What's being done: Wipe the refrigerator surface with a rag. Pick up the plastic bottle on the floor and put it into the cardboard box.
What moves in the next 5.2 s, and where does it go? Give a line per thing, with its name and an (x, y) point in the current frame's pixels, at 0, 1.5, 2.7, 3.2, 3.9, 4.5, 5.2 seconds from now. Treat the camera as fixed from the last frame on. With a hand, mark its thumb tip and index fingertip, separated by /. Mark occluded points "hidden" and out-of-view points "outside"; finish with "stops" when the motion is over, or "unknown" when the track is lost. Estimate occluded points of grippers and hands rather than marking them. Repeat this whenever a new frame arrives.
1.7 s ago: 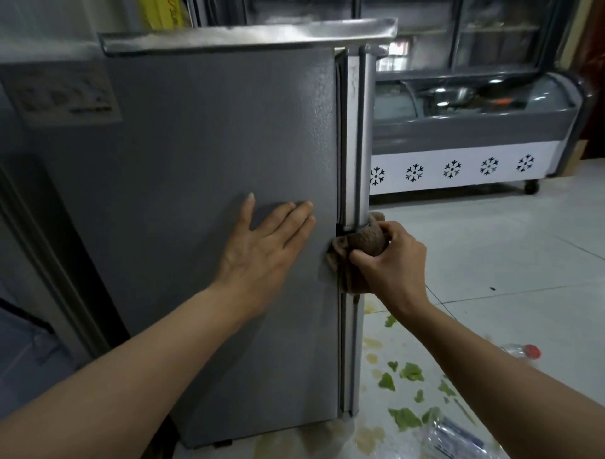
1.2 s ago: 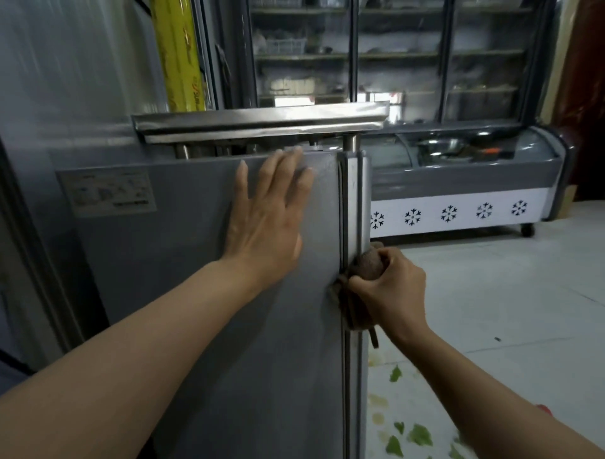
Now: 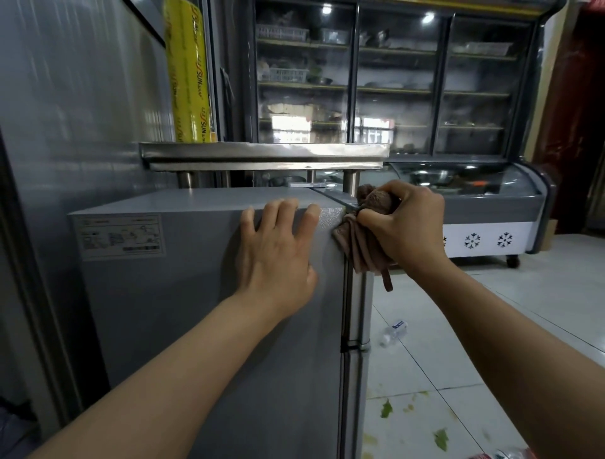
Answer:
brown rag: (366, 232) (396, 362) (342, 130) (345, 122) (352, 141) (352, 141) hidden
left hand: (310, 262)/(313, 205) (305, 408)/(332, 345) (287, 125)/(298, 116) (313, 128)/(313, 116) (332, 114)/(321, 104) (400, 290)/(349, 249) outside
right hand: (358, 206)/(367, 201) (402, 355)/(390, 322) (358, 118)/(338, 107) (354, 116)/(348, 107) (356, 124)/(350, 117) (489, 293)/(413, 260) outside

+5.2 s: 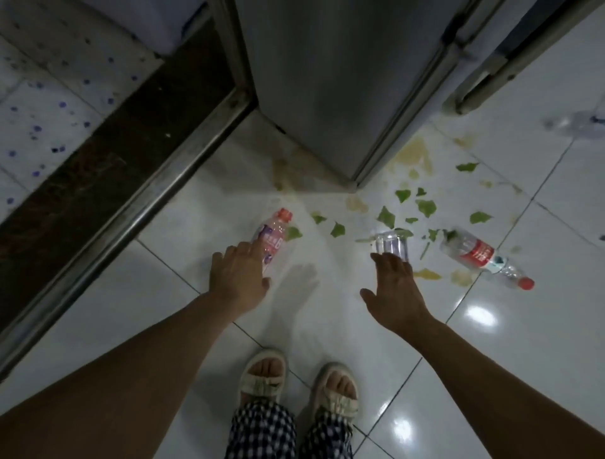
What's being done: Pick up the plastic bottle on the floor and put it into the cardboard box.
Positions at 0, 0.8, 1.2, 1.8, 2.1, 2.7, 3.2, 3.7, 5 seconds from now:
pink plastic bottle: (270, 240) (278, 241) (358, 257) outside outside outside (571, 148) (571, 156) (571, 156)
small clear bottle with blue label: (391, 248) (397, 250) (453, 277) outside outside outside (603, 156) (593, 157) (593, 157)
left hand: (271, 274)/(260, 240) (272, 263)/(255, 235) (342, 281)/(325, 238) outside/(592, 213) outside outside (577, 164)/(545, 151) (575, 177)/(543, 164) (494, 257)/(498, 242)
right hand: (359, 287)/(374, 250) (388, 282)/(412, 254) (438, 310)/(478, 285) outside outside outside outside outside (566, 265)/(565, 235)

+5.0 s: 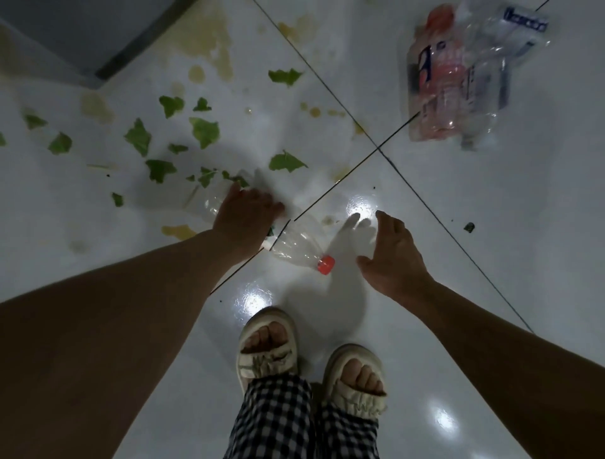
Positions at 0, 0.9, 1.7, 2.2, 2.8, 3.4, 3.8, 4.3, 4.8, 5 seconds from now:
small clear bottle with blue label: (485, 93) (485, 93) (485, 93) (498, 88) hidden hidden hidden hidden hidden hidden
water bottle with red cap and red-white label: (269, 232) outside (451, 45) (436, 60) hidden hidden hidden hidden hidden hidden
left hand: (260, 226)/(282, 204) outside (488, 43)/(427, 34) (469, 65)/(418, 47) unknown
right hand: (359, 257)/(378, 210) outside (527, 74)/(544, 34) (489, 98)/(521, 59) unknown

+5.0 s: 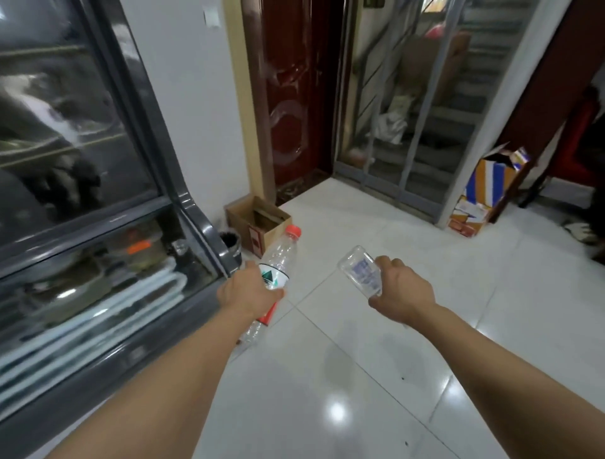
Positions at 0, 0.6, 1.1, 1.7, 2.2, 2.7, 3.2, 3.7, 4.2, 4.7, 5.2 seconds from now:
small clear bottle with blue label: (362, 273) (343, 165) (328, 135) (318, 116) (286, 118) (260, 139) (258, 179) (263, 219) (264, 225) (270, 215) (270, 215)
water bottle with red cap and red-white label: (271, 279) (287, 187) (289, 153) (297, 136) (279, 139) (272, 155) (272, 190) (273, 228) (273, 226) (279, 220) (279, 220)
left hand: (284, 287)/(254, 271) (297, 188)/(275, 183) (298, 152)/(281, 154) (303, 136)/(289, 139) (283, 137)/(271, 144) (271, 151)/(271, 160) (268, 185)/(273, 193) (267, 223)/(274, 232) (272, 226)/(274, 232) (267, 192)/(267, 197) (277, 138)/(276, 144)
right hand: (373, 294)/(378, 264) (349, 177)/(350, 159) (333, 144)/(333, 131) (325, 121)/(319, 114) (292, 122)/(284, 117) (265, 138)/(253, 138) (263, 178)/(255, 180) (266, 217)/(259, 220) (267, 222)/(260, 226) (267, 185)/(258, 191) (274, 138)/(264, 143)

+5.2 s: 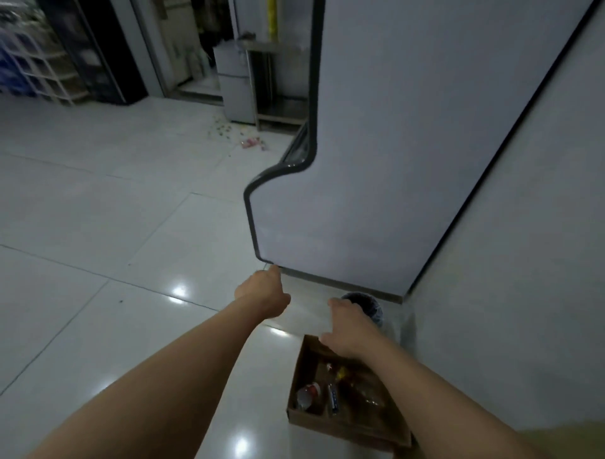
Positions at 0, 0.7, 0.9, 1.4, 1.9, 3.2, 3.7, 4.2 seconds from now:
left hand: (287, 291)/(276, 272) (42, 239)/(38, 220) outside (3, 147)/(2, 138) (42, 94)/(39, 87) (169, 45)/(170, 43) (207, 56)/(210, 56) (237, 81)/(239, 82)
right hand: (320, 333)/(328, 300) (117, 254)/(136, 219) (54, 225)/(78, 193) (67, 155)/(81, 137) (90, 98)/(100, 87) (187, 47)/(194, 45) (223, 59)/(231, 59) (250, 86)/(255, 87)

